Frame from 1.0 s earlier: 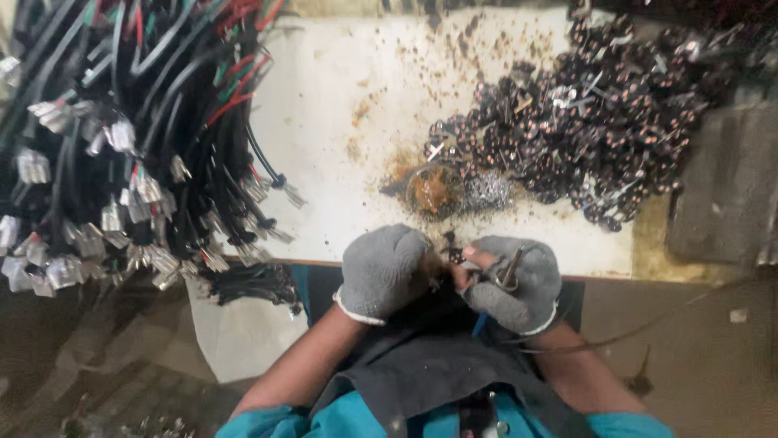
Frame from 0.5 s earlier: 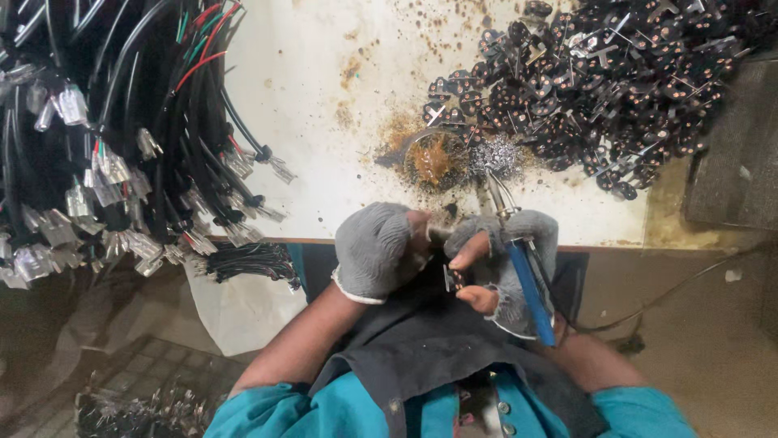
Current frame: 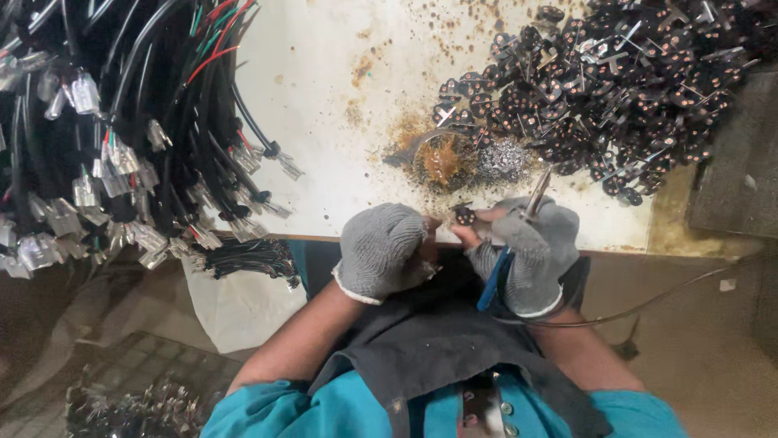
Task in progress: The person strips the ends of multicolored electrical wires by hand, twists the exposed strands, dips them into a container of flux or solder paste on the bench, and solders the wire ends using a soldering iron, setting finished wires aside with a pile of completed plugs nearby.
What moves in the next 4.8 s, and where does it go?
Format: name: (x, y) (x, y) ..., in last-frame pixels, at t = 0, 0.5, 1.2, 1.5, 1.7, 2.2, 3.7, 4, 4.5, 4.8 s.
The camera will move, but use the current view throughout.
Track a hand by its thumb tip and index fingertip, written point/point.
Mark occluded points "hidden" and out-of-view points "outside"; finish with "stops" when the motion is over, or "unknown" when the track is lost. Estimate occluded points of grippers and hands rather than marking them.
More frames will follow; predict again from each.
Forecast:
blue-handled soldering iron: (509, 247) (513, 238) (573, 258) (542, 260) (561, 265) (553, 269) (517, 244) (511, 241) (539, 271) (516, 287)
black cable with red and green wires: hidden (198, 161) (446, 254) (454, 263) (458, 261) (440, 263) (375, 174) (374, 178) (435, 240) (437, 240)
left hand: (428, 262)/(436, 231) (225, 168)/(192, 156) (407, 269)/(399, 259) (456, 280)/(453, 259) (461, 272)/(452, 263) (453, 267)/(453, 261) (408, 177)/(392, 177) (404, 175)/(391, 176) (436, 247)/(445, 234) (433, 249)/(445, 229)
right hand: (459, 225)/(487, 220) (460, 222)/(480, 214) (491, 244)/(501, 229) (476, 265)/(478, 257) (493, 262)/(497, 258) (485, 265)/(489, 260) (476, 222)/(502, 218) (463, 224)/(488, 217) (500, 277)/(516, 261) (477, 283)/(491, 254)

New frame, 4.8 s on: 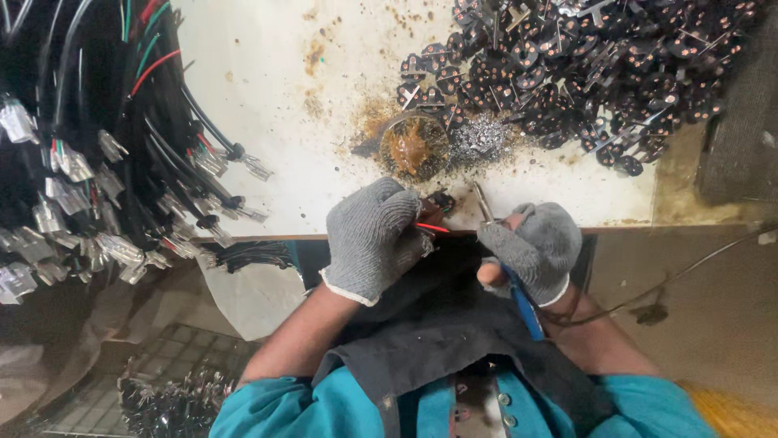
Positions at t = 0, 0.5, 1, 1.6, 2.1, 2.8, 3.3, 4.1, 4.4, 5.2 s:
blue-handled soldering iron: (509, 269) (500, 277) (494, 277) (508, 271) (497, 277) (496, 274) (501, 270) (525, 237) (521, 267) (522, 269)
left hand: (419, 235)/(429, 214) (424, 232)/(421, 210) (426, 229)/(426, 208) (428, 220)/(422, 204) (426, 227)/(426, 207) (431, 222)/(424, 210) (431, 216)/(421, 204) (439, 208)/(423, 208) (435, 220)/(426, 206) (432, 226)/(430, 208)
right hand: (468, 268)/(483, 235) (475, 268)/(473, 252) (473, 271)/(468, 252) (480, 257)/(483, 251) (480, 266)/(482, 258) (479, 262)/(479, 251) (471, 255)/(479, 237) (495, 240)/(500, 202) (490, 253)/(490, 237) (490, 253)/(488, 236)

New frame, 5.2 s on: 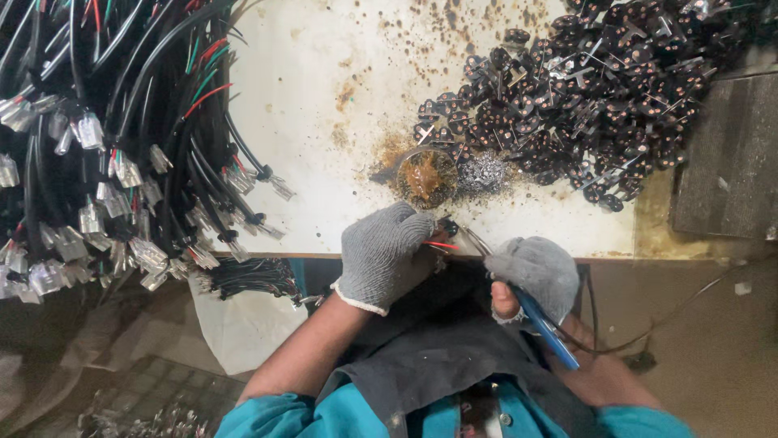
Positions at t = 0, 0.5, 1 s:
blue-handled soldering iron: (518, 294) (511, 257) (501, 255)
right hand: (489, 279)/(487, 263) (479, 236)/(479, 216) (465, 235)/(461, 222)

